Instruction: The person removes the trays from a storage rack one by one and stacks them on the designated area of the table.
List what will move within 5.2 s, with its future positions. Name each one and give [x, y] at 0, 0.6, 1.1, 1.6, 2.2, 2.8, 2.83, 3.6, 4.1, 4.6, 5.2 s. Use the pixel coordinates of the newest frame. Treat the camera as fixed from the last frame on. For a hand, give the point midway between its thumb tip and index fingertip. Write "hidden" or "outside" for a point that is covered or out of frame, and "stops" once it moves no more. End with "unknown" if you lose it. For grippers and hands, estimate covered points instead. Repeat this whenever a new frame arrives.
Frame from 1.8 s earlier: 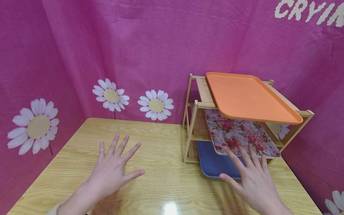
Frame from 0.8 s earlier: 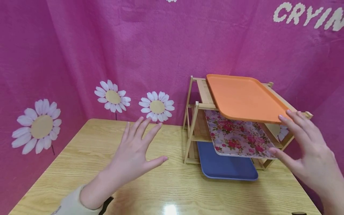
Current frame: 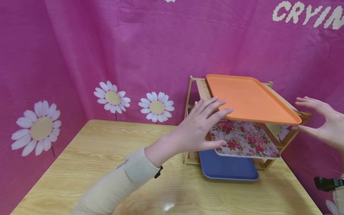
orange plastic tray: [246, 98] [242, 99] [230, 101] [214, 99] [207, 96] [207, 96] [207, 96] [192, 94] [178, 92] [168, 89] [152, 90]
left hand: [227, 125] [222, 116] [202, 110] [178, 102] [169, 96] [203, 116] [204, 117] [173, 103] [154, 92] [136, 91] [116, 90]
right hand: [291, 115] [288, 115] [287, 113] [282, 112] [263, 108] stops

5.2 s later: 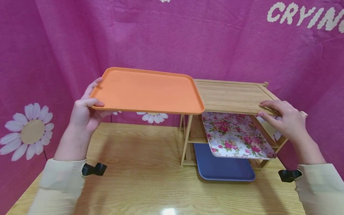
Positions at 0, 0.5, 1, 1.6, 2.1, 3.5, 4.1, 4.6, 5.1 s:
orange plastic tray: [147, 91] [134, 100] [134, 119] [141, 132] [142, 136] [140, 140] stops
left hand: [110, 91] [95, 102] [105, 119] [118, 130] [121, 132] [124, 143] [123, 141] [130, 136] [146, 137]

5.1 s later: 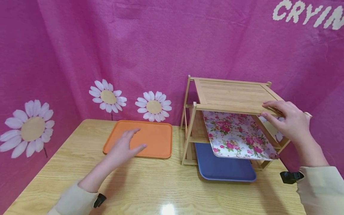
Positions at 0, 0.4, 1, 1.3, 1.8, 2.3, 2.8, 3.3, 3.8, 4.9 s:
white floral-patterned tray: [236, 134] [236, 134] [236, 134] [236, 134] [236, 134] [236, 134] [235, 135] [233, 139] [228, 145] [221, 162]
left hand: [147, 136] [165, 137] [195, 145] [204, 149] [212, 142] [215, 137] [218, 140] [212, 145] [208, 146] [189, 158]

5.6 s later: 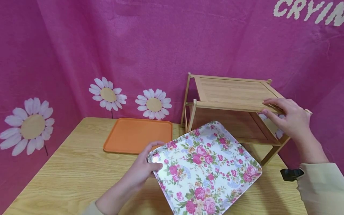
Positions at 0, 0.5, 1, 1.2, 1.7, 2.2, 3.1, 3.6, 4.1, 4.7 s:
white floral-patterned tray: [204, 167] [183, 170] [162, 168] [151, 169] [132, 158] [131, 144] [137, 138] [138, 138] stops
left hand: [166, 151] [148, 141] [136, 141] [129, 141] [110, 136] [111, 129] [118, 125] [121, 132] [122, 132] [125, 126]

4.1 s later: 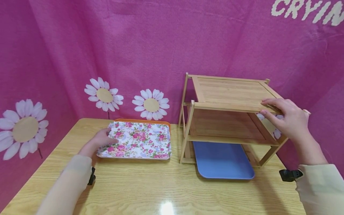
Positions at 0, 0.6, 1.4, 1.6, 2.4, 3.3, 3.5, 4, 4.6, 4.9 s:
left hand: [119, 133] [122, 127] [133, 138] [137, 141] [147, 141] [179, 155] [186, 158] [197, 160] [203, 161] [206, 163]

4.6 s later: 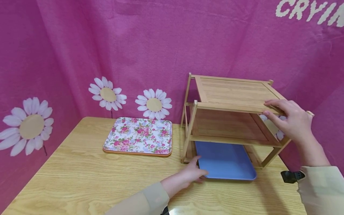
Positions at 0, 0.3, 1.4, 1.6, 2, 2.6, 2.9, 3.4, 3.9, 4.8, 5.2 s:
blue plastic tray: [223, 158] [223, 158] [218, 162] [217, 163] [214, 168] [213, 175] [213, 176] [210, 182] [198, 189] [173, 185] [157, 180]
left hand: [205, 161] [208, 164] [203, 167] [201, 167] [195, 173] [191, 179] [188, 178] [174, 168] [167, 159] [150, 153] [138, 149]

